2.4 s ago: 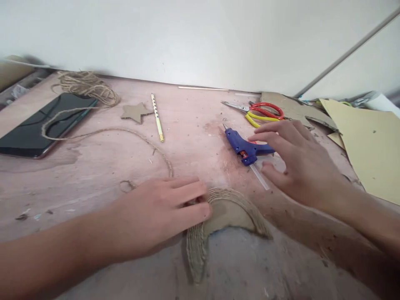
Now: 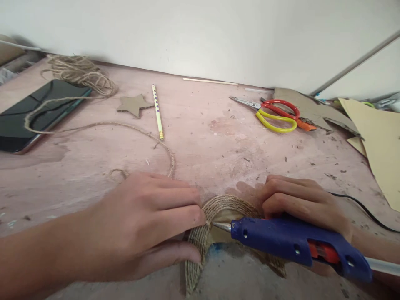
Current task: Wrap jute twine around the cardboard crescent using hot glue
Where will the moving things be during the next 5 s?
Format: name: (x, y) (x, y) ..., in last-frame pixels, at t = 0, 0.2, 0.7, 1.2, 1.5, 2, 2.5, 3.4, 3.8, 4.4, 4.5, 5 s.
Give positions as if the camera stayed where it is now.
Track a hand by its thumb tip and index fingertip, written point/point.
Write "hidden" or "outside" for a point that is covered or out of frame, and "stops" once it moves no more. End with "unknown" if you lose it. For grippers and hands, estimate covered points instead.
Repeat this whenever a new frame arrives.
blue hot glue gun: (294, 243) (293, 244) (291, 247) (290, 243) (289, 241) (290, 240) (290, 234) (294, 229) (296, 227) (300, 227) (300, 227) (303, 237)
left hand: (215, 252)/(193, 238) (212, 253)/(190, 238) (213, 251)/(191, 236) (213, 250)/(189, 235) (213, 248)/(192, 233) (217, 252)/(190, 235) (213, 250)/(193, 230) (216, 251)/(195, 230) (212, 254)/(191, 232) (211, 250)/(191, 233) (211, 252)/(193, 233) (209, 249)/(199, 230)
right hand: (299, 251)/(271, 226) (277, 226)/(271, 228) (278, 225)/(271, 230) (289, 237)/(272, 227) (310, 263)/(273, 225) (312, 259)/(275, 223) (282, 232)/(276, 221) (276, 223)/(281, 221) (278, 222)/(282, 220) (282, 221)/(283, 218) (281, 221)/(281, 217) (276, 223)/(284, 225)

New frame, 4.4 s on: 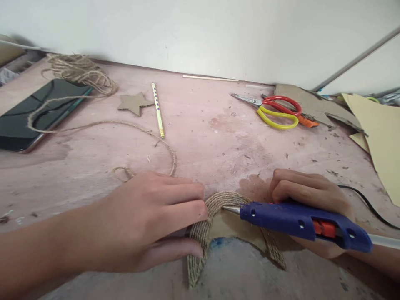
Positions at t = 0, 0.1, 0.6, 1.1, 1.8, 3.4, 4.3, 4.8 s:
blue hot glue gun: (299, 222) (299, 221) (301, 230) (278, 166) (270, 163) stops
twine-covered cardboard crescent: (224, 216) (224, 215) (224, 218) (205, 216) (207, 211) (209, 207) (210, 220) (213, 215)
thin wooden stick: (211, 78) (211, 78) (211, 78) (211, 78) (211, 78) (200, 70) (325, 232) (312, 243)
jute twine: (159, 139) (159, 139) (157, 140) (149, 151) (148, 153) (153, 154) (155, 148) (161, 149)
left hand: (212, 244)/(192, 229) (212, 246)/(194, 228) (210, 244)/(200, 226) (207, 255)/(192, 257) (210, 264)/(210, 253) (212, 262)/(204, 256) (214, 230)/(196, 236) (205, 217)/(186, 237)
right hand: (282, 217)/(282, 214) (280, 217)/(280, 213) (276, 219)/(283, 220) (280, 173)/(269, 157) (234, 106)/(235, 96) (208, 86)/(210, 80) (321, 226)/(251, 236) (265, 227)/(251, 259)

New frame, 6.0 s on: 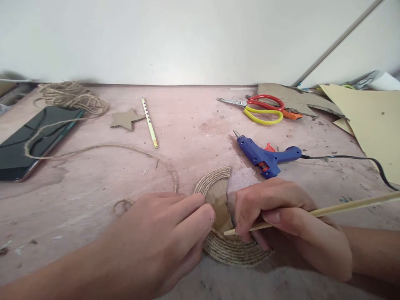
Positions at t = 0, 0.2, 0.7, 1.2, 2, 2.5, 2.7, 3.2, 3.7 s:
thin wooden stick: (314, 214) (312, 212) (310, 208) (311, 209) (310, 229) (308, 238) (309, 236) (311, 238) (293, 267)
left hand: (209, 221)/(198, 242) (195, 219)/(198, 244) (189, 220)/(196, 246) (188, 220)/(198, 245) (201, 218)/(199, 234) (204, 219)/(199, 235) (204, 219)/(200, 236) (204, 216)/(194, 244) (201, 238)/(212, 255)
right hand: (260, 220)/(254, 255) (255, 215)/(251, 252) (254, 213)/(255, 251) (253, 213)/(253, 251) (268, 222)/(263, 267) (273, 224)/(266, 272) (275, 229)/(267, 277) (293, 233)/(275, 273) unknown

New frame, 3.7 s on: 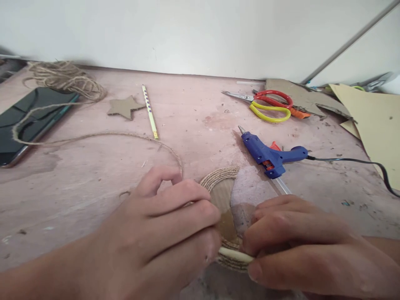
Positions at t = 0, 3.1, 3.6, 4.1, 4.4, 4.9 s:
thin wooden stick: (300, 273) hidden hidden (258, 272) (266, 259) (314, 236)
left hand: (201, 237)/(211, 254) (190, 220)/(194, 253) (184, 213)/(208, 229) unknown

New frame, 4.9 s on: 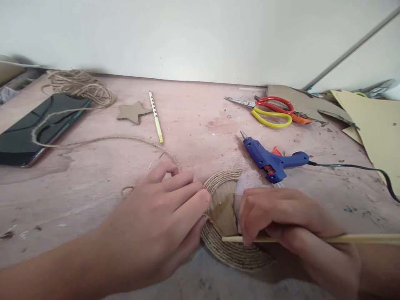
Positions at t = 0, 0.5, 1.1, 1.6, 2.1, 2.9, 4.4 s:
twine-covered cardboard crescent: (218, 223) (219, 223) (223, 233) stops
thin wooden stick: (314, 239) (311, 227) (316, 229) (319, 224) (319, 221) (313, 224) (317, 213)
left hand: (203, 209)/(205, 217) (210, 205)/(201, 222) (208, 220)/(209, 234) (209, 219)/(204, 241) (212, 222)/(207, 243) (208, 215)/(209, 238) (206, 218)/(207, 241)
right hand: (264, 223)/(256, 261) (258, 220)/(258, 255) (261, 221)/(262, 267) (259, 228)/(270, 271) (258, 227)/(264, 270) (254, 225)/(257, 271) (255, 223)/(265, 266)

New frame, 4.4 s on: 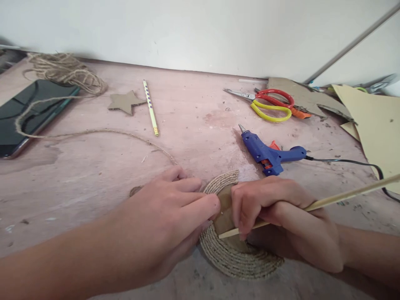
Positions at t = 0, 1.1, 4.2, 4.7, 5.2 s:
twine-covered cardboard crescent: (217, 229) (219, 241) (213, 241) stops
thin wooden stick: (311, 207) hidden (215, 119) (197, 140) (197, 140)
left hand: (201, 212)/(201, 235) (200, 215)/(197, 239) (145, 157)/(140, 167) unknown

